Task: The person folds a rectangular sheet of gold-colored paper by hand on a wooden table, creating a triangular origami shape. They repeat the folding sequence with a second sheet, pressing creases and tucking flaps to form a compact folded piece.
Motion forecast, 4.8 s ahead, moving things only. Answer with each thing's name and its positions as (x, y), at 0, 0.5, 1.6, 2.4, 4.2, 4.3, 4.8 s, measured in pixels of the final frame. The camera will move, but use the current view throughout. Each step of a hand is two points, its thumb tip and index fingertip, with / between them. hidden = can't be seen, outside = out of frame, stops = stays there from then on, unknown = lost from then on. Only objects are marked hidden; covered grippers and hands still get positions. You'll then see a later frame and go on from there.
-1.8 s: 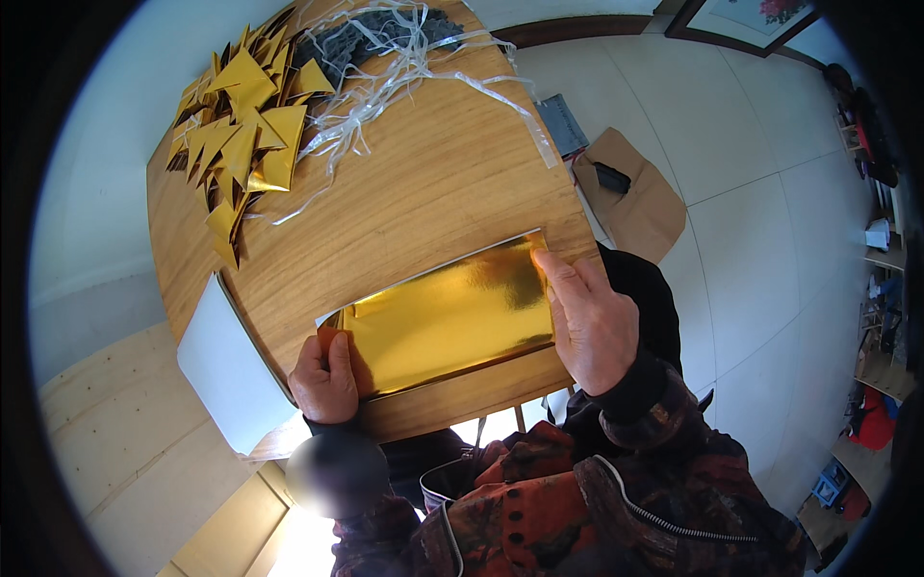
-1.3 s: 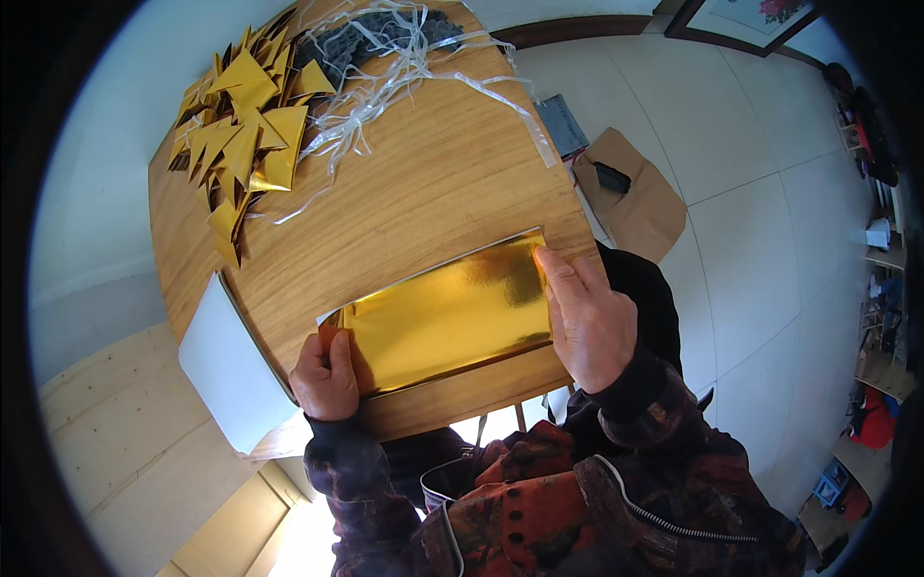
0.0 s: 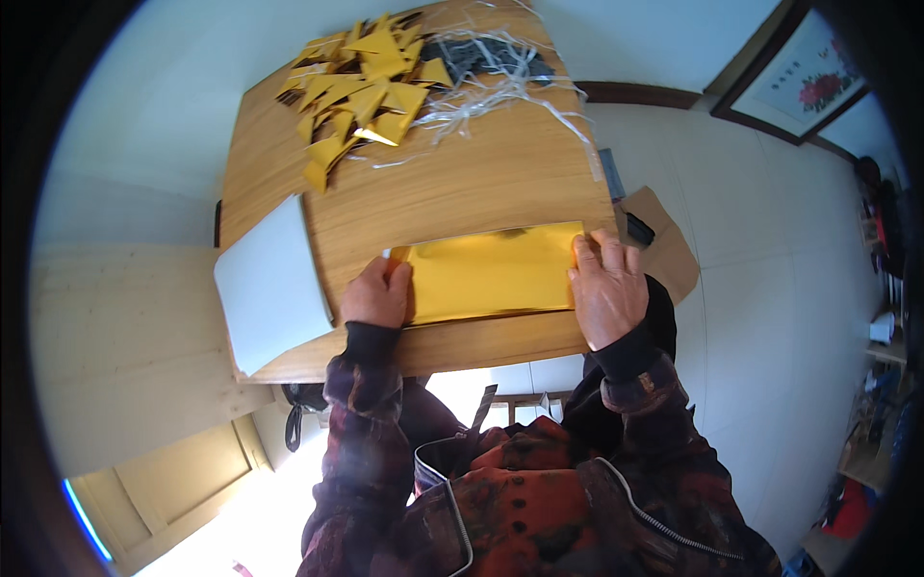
left hand: (406, 264)/(393, 274) (403, 258)/(382, 243) (514, 347)/(516, 290) (497, 330)/(497, 285) (427, 355)/(396, 309) (425, 350)/(394, 307) (442, 284)/(413, 240)
right hand: (578, 274)/(582, 241) (577, 263)/(582, 233) (572, 259)/(579, 232) (475, 356)/(493, 298) (511, 290)/(535, 230) (511, 289)/(535, 229) (508, 280)/(533, 222)

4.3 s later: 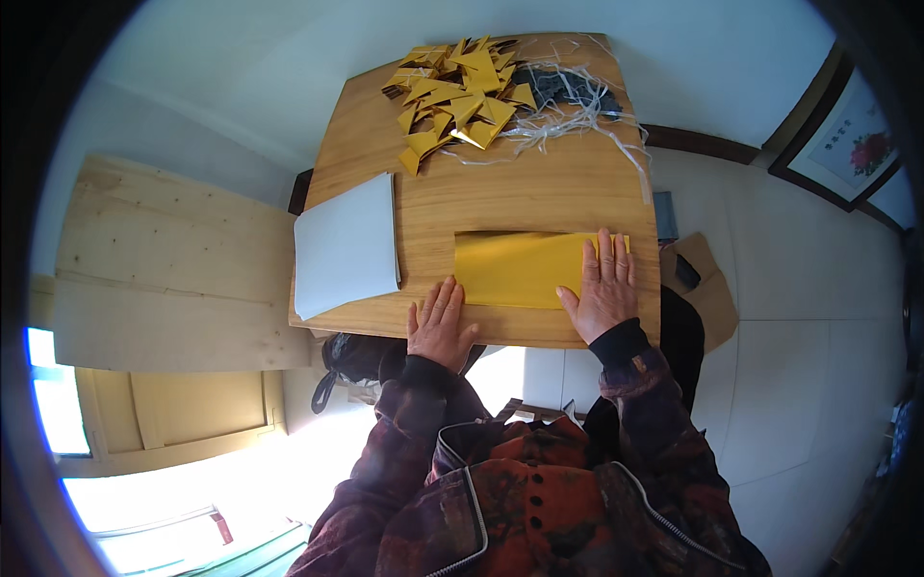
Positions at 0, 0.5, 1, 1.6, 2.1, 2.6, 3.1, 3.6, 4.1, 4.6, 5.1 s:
gold foil paper sheet: (537, 270) (539, 264) (527, 255) (528, 275) (526, 279) (519, 267) stops
left hand: (474, 331)/(455, 287) (501, 276)/(483, 233) (564, 315)/(553, 263) (532, 336)/(537, 283) (560, 344)/(578, 309) (544, 295)/(542, 298) (542, 280)/(532, 287) (545, 278)/(531, 286) (546, 279)/(530, 285) (543, 279)/(530, 281) (541, 275)/(530, 272)
right hand: (561, 291)/(590, 241) (560, 283)/(589, 235) (574, 263)/(595, 225) (614, 300)/(615, 271) (600, 328)/(604, 298) (612, 302)/(615, 295) (608, 291)/(620, 290) (596, 294)/(609, 284) (542, 337)/(556, 283) (542, 336)/(557, 285) (547, 330)/(559, 282)

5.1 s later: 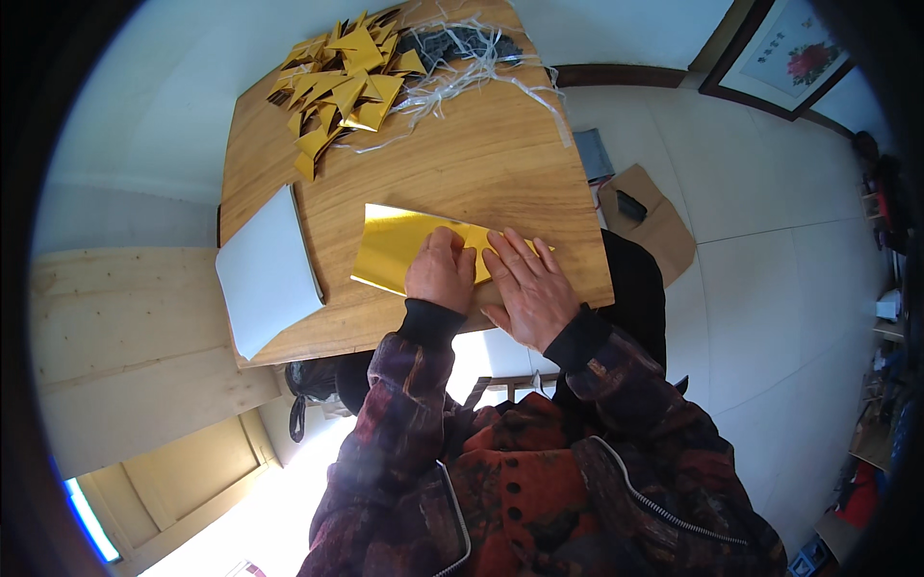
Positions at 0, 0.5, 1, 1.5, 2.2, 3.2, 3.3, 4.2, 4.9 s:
gold foil paper sheet: (439, 245) (441, 244) (443, 242) (447, 240) (436, 241) (435, 244) (435, 245) (449, 246) (450, 286)
left hand: (469, 250)/(456, 250) (484, 316)/(475, 272) (474, 320)/(472, 275) unknown
right hand: (489, 307)/(489, 253) (493, 298)/(494, 247) (484, 267)/(503, 219) (557, 232)/(566, 192) (466, 265)/(457, 233) (457, 284)/(454, 233) (459, 283)/(454, 232) (442, 321)/(440, 253) (481, 378)/(468, 342)

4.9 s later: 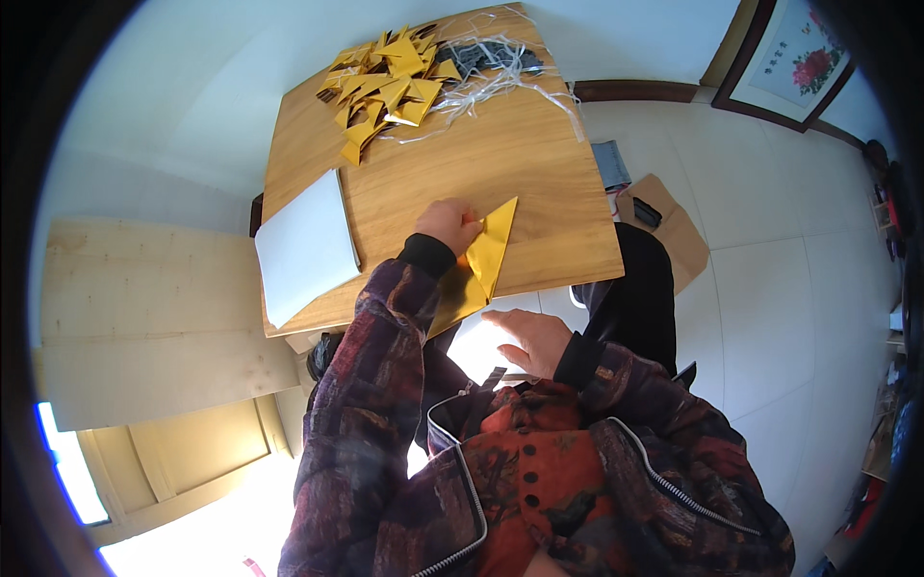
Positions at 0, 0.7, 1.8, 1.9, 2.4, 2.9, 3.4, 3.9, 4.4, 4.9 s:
gold foil paper sheet: (476, 267) (510, 232) (498, 231) (499, 229) (516, 233) (516, 233) (506, 218) stops
left hand: (480, 227)/(465, 226) (459, 234)/(465, 205) (473, 237)/(474, 208) (484, 240)/(487, 210) (499, 294)/(504, 224) (506, 301)/(510, 229) (498, 263)/(502, 256) (499, 253)/(497, 255) (494, 252)/(490, 258) (492, 252)/(487, 254)
right hand: (501, 350)/(490, 315) (532, 202)/(528, 200) (487, 251)/(499, 194) (486, 249)/(498, 194) (545, 293)/(540, 251) (555, 293)/(543, 268) (553, 247)/(563, 253) (570, 249)/(577, 238) (587, 247)/(593, 244) (585, 245)/(595, 244)

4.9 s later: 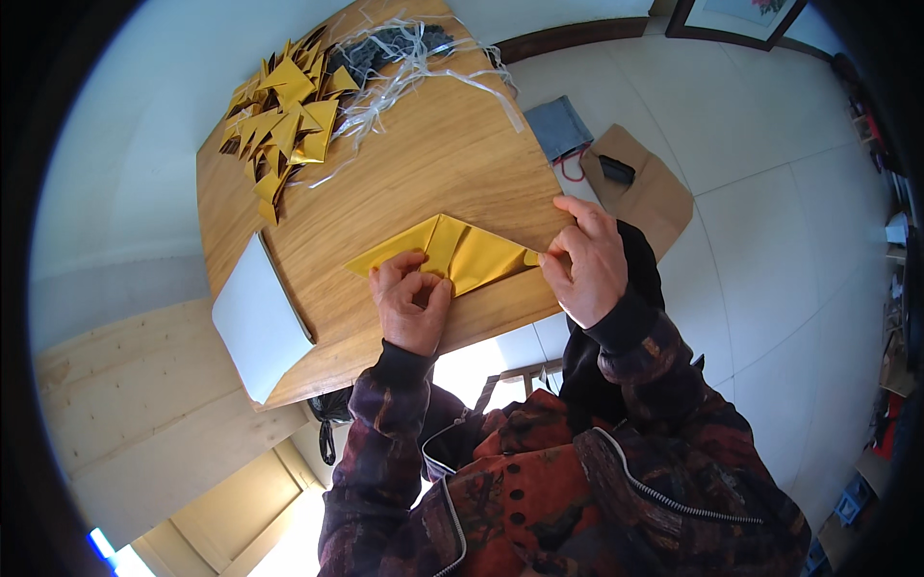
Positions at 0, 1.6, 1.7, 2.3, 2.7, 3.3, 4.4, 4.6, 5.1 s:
left hand: (444, 286)/(440, 289) (444, 289)/(438, 292) (444, 289)/(438, 292) (443, 288)/(436, 290) (442, 292)/(456, 267) (475, 328)/(476, 272) (477, 323)/(479, 273) (478, 324)/(477, 275) (443, 324)/(449, 290)
right hand: (550, 257)/(561, 256) (479, 345)/(472, 276) (478, 345)/(473, 276) (480, 344)/(475, 273) (482, 333)/(477, 266) (483, 276)/(494, 225) (517, 254)/(501, 217) (475, 274)/(465, 236) (464, 274)/(467, 223)

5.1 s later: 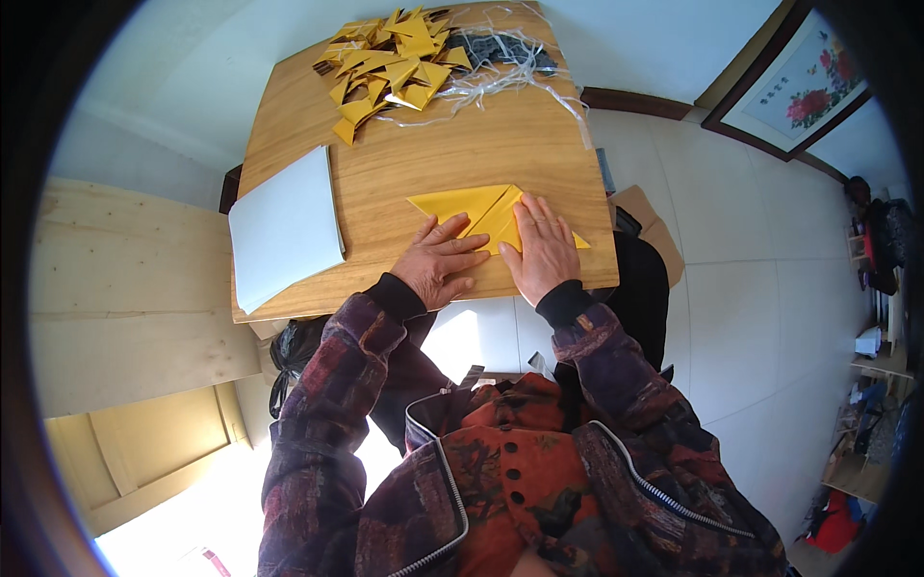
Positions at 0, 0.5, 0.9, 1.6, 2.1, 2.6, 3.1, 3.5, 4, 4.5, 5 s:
gold foil paper sheet: (495, 219) (496, 219) (487, 218) (487, 222) (490, 260) (491, 252) stops
left hand: (469, 284)/(486, 256) (467, 279)/(481, 255) (449, 211)/(459, 194) (447, 212)/(445, 204) (456, 293)/(459, 283) (452, 276)/(466, 260) (457, 247)/(464, 231) (458, 246)/(468, 230) stops
right hand: (503, 246)/(521, 205) (522, 244)/(521, 206) (520, 243)/(522, 207) (534, 231)/(534, 199) (525, 278)/(519, 252) (525, 297)/(515, 247) (527, 296)/(517, 253) (524, 301)/(519, 253) (523, 302)/(521, 253) (505, 316)/(503, 251) (505, 313)/(502, 250)

